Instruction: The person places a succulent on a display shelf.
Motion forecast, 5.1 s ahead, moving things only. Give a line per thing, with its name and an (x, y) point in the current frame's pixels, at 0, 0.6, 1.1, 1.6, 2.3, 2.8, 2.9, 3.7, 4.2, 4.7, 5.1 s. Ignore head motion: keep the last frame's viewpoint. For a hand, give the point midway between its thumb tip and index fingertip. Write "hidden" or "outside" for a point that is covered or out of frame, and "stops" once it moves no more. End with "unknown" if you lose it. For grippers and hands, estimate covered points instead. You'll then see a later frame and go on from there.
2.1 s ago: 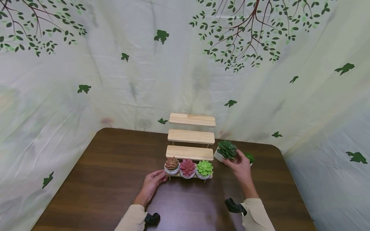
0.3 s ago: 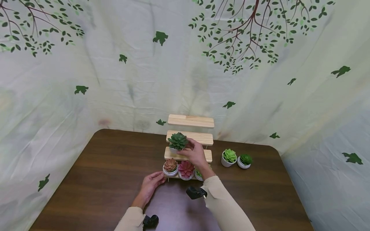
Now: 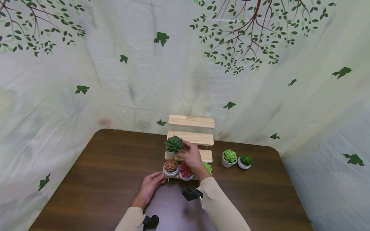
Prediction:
right hand: (170, 148) (170, 149) (170, 149) (180, 147) (213, 144) (241, 149) (246, 152) (247, 162) (243, 163) (240, 162) (240, 163)

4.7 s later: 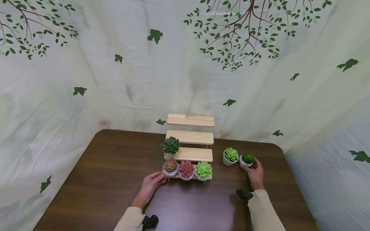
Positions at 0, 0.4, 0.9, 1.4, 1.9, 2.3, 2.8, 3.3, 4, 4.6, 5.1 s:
green succulent in ribbed white pot: (247, 160) (247, 161) (245, 164) (248, 166) (246, 163) (239, 159) (225, 151) (211, 147) (195, 146) (189, 148) (187, 150)
right hand: (241, 161) (241, 162) (240, 165) (243, 166) (240, 163) (232, 159) (219, 152) (205, 148) (190, 147) (185, 150) (183, 151)

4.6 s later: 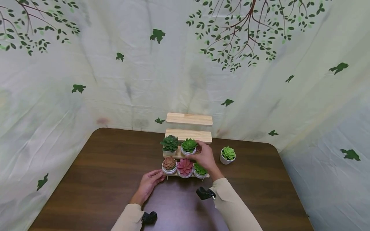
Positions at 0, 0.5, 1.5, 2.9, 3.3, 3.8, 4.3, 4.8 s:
right hand: (184, 148) (182, 150) (183, 149) (226, 152) (225, 155) (222, 155) (222, 155) (226, 157)

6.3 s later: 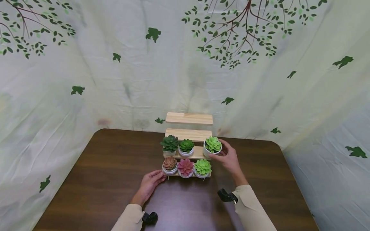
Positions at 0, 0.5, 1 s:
light green succulent in smooth round white pot: (212, 147) (205, 147) (203, 147)
right hand: (207, 147) (200, 147) (199, 147)

